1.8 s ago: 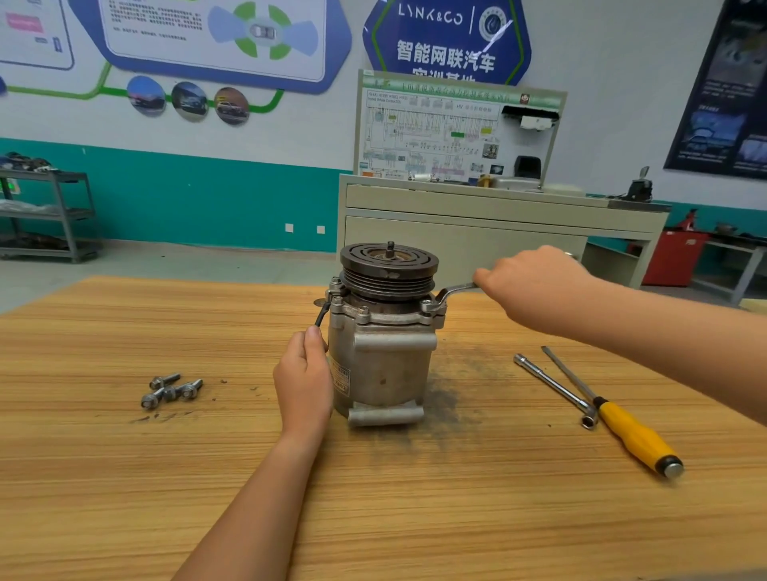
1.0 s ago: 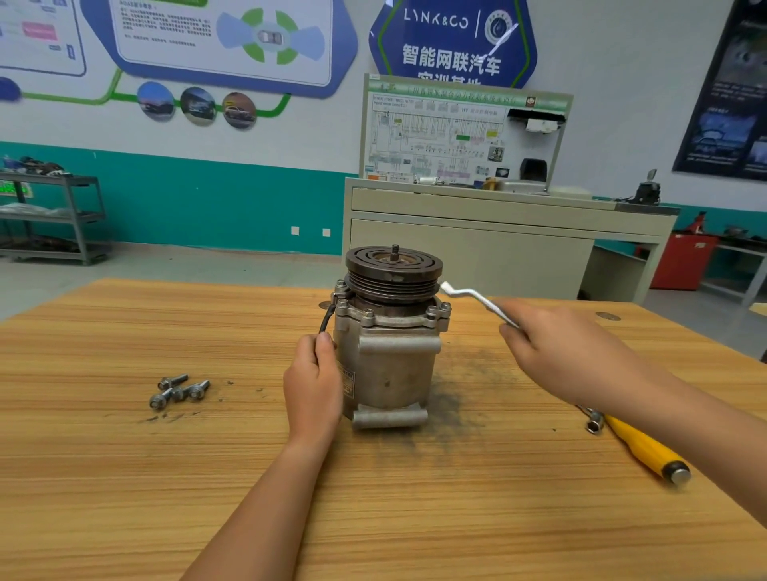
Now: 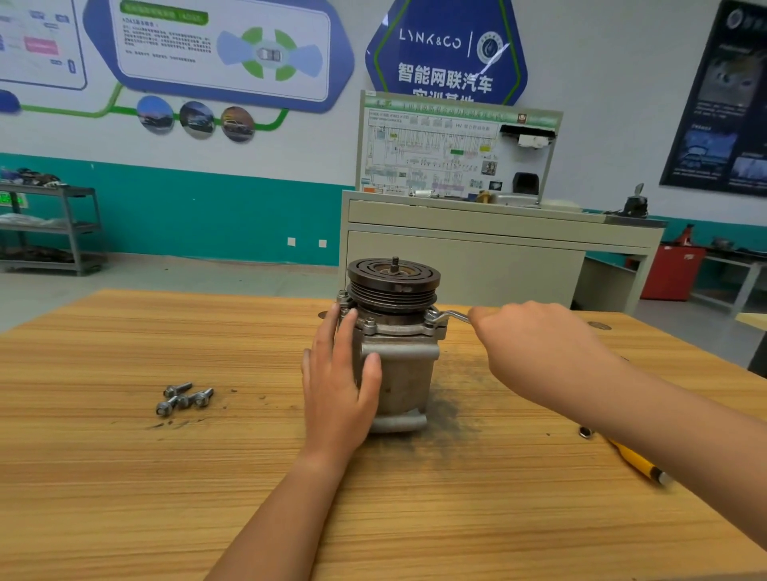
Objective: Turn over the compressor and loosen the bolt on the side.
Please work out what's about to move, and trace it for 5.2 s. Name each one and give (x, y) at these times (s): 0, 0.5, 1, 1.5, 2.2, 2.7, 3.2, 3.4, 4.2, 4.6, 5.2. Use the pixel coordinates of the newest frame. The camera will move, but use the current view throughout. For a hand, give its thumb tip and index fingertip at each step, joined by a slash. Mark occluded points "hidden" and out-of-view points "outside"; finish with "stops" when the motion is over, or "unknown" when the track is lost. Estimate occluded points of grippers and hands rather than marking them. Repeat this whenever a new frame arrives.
silver offset ring wrench: (497, 325) (512, 322) (511, 333) (502, 323) (454, 298) (498, 313) (505, 333) (497, 337) (493, 332) (505, 320) (511, 328)
left hand: (372, 352)/(355, 307) (373, 350)/(331, 304) (372, 351)/(327, 315) (373, 348)/(329, 315) (370, 350)/(328, 314) (317, 339)/(334, 344) (321, 348)/(336, 370) (320, 345)/(331, 343) (368, 344)/(330, 310) (369, 345)/(330, 312) (364, 344)/(339, 316)
right hand: (501, 327)/(475, 318) (500, 322)/(474, 318) (496, 336)/(475, 306) (482, 323)/(472, 306) (472, 297)/(453, 294) (484, 312)/(489, 315) (507, 324)/(480, 313) (497, 331)/(467, 317) (490, 328)/(464, 327) (509, 315)/(479, 305) (506, 334)/(479, 325)

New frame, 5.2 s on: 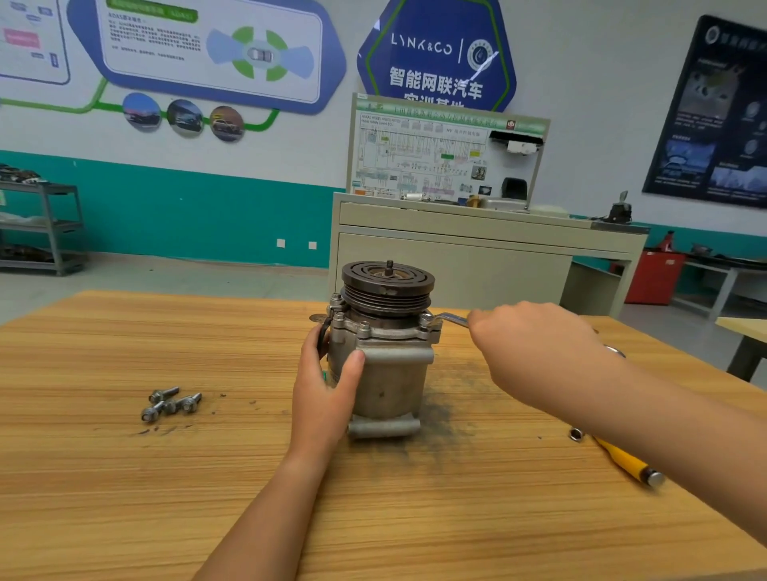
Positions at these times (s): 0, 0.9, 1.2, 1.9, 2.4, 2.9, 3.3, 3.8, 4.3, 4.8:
silver offset ring wrench: (506, 332) (495, 319) (500, 317) (498, 312) (500, 319) (446, 298) (482, 311) (442, 298) (504, 266) (488, 333)
left hand: (358, 348)/(332, 319) (355, 348)/(330, 320) (351, 352)/(318, 325) (353, 356)/(313, 321) (354, 357)/(319, 323) stops
right hand: (501, 338)/(474, 328) (495, 325)/(474, 321) (500, 316)/(477, 310) (490, 320)/(487, 325) (485, 318)/(467, 302) (457, 299)/(439, 295) (483, 312)/(477, 305) (448, 294)/(440, 291) (487, 267)/(480, 262) (485, 326)/(455, 308)

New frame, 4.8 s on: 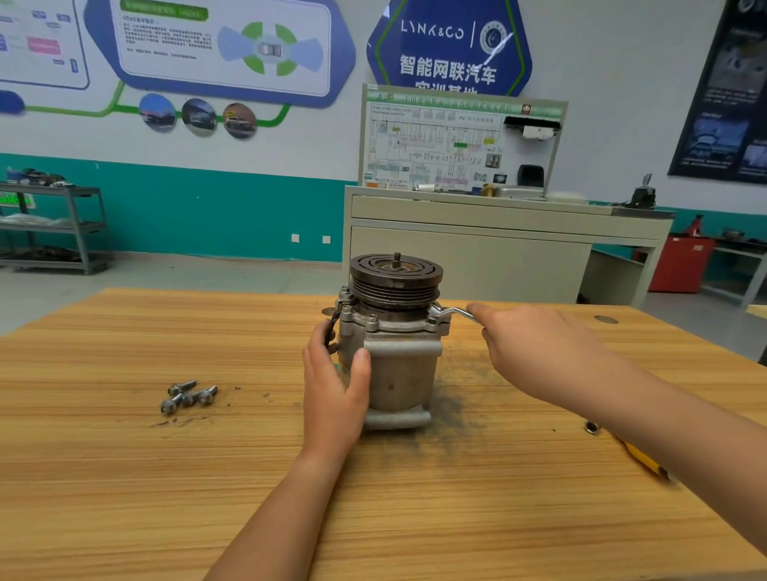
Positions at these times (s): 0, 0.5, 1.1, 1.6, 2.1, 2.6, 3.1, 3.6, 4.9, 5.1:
silver offset ring wrench: (497, 325) (509, 329) (522, 327) (461, 289) (523, 273) (517, 325) (510, 317) (506, 307) (504, 326) (514, 323)
right hand: (494, 318)/(463, 300) (499, 329)/(470, 299) (491, 327)/(505, 331) (466, 285)/(453, 277) (512, 274)/(513, 274) (502, 316)/(479, 303) (497, 322)/(474, 319) (490, 315)/(480, 329) (487, 327)/(492, 324) (483, 323)/(483, 316)

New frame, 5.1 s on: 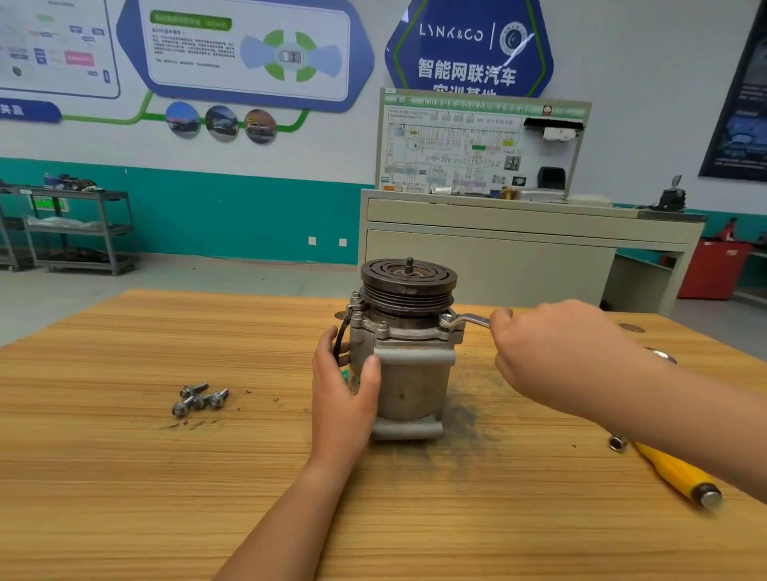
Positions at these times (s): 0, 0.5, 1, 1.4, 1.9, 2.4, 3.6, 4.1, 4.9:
silver offset ring wrench: (533, 333) (526, 307) (469, 292) (536, 307) (517, 334) (538, 331) (466, 291) (526, 324) (527, 349)
left hand: (375, 357)/(340, 320) (371, 354)/(335, 323) (373, 357)/(338, 321) (373, 356)/(335, 319) (373, 355)/(333, 319) (374, 355)/(334, 322) (374, 350)/(335, 322) (348, 342)/(339, 329) (377, 359)/(339, 314)
right hand: (499, 333)/(500, 325) (531, 306)/(502, 298) (496, 309)/(471, 300) (526, 315)/(496, 295) (516, 337)/(495, 335) (517, 331)/(499, 326) (478, 291)/(456, 284) (507, 317)/(496, 310) (511, 347)/(484, 307)

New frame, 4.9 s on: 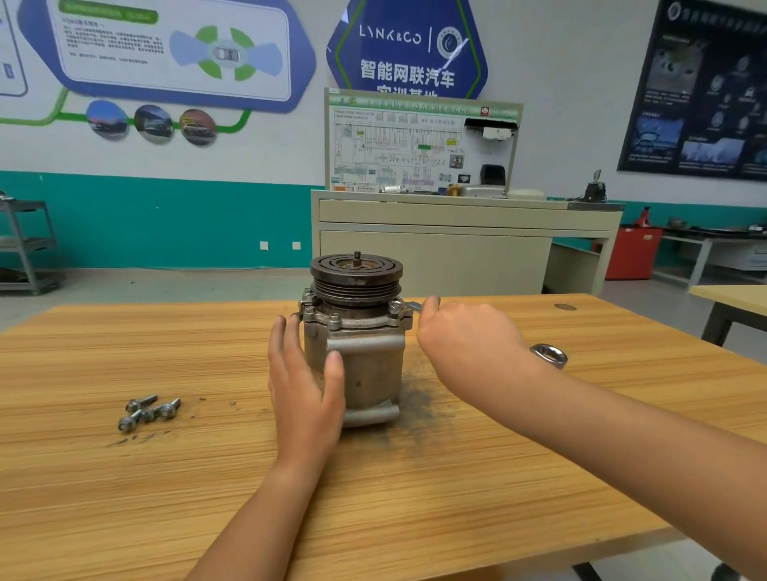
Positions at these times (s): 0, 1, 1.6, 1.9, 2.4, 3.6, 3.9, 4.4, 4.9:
silver offset ring wrench: (467, 327) (480, 315) (428, 285) (438, 268) (468, 322) (476, 322) (474, 302) (471, 295) (471, 294)
left hand: (331, 349)/(291, 310) (377, 383)/(360, 322) (381, 386)/(363, 325) (380, 388)/(365, 328) (377, 383)/(369, 327) (356, 359)/(316, 307) (342, 356)/(294, 311) (338, 357)/(292, 313) (334, 357)/(291, 315)
right hand: (453, 326)/(428, 292) (449, 319)/(468, 331) (437, 301)/(429, 288) (429, 260)/(433, 263) (462, 317)/(455, 316) (476, 323)/(439, 289) (465, 306)/(445, 304) (458, 302)/(449, 312) (459, 307)/(441, 303)

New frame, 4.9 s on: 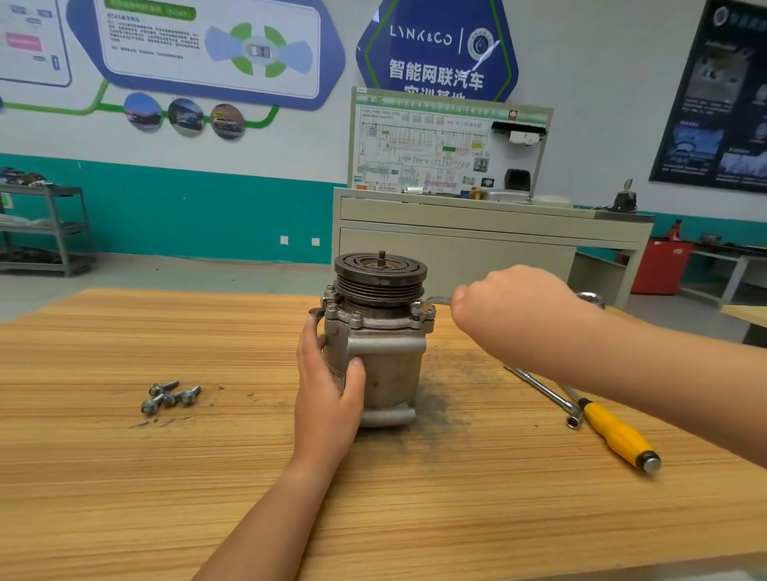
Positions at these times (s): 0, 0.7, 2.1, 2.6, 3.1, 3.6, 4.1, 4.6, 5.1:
silver offset ring wrench: (497, 301) (492, 317) (492, 322) (504, 319) (448, 281) (492, 309) (487, 319) (486, 310) (437, 282)
right hand: (484, 313)/(465, 308) (487, 319)/(460, 297) (487, 319)/(474, 318) (464, 323)/(460, 311) (455, 284)/(433, 276) (486, 309)/(467, 284) (486, 317)/(455, 292) (476, 308)/(449, 288) (448, 280)/(425, 273)

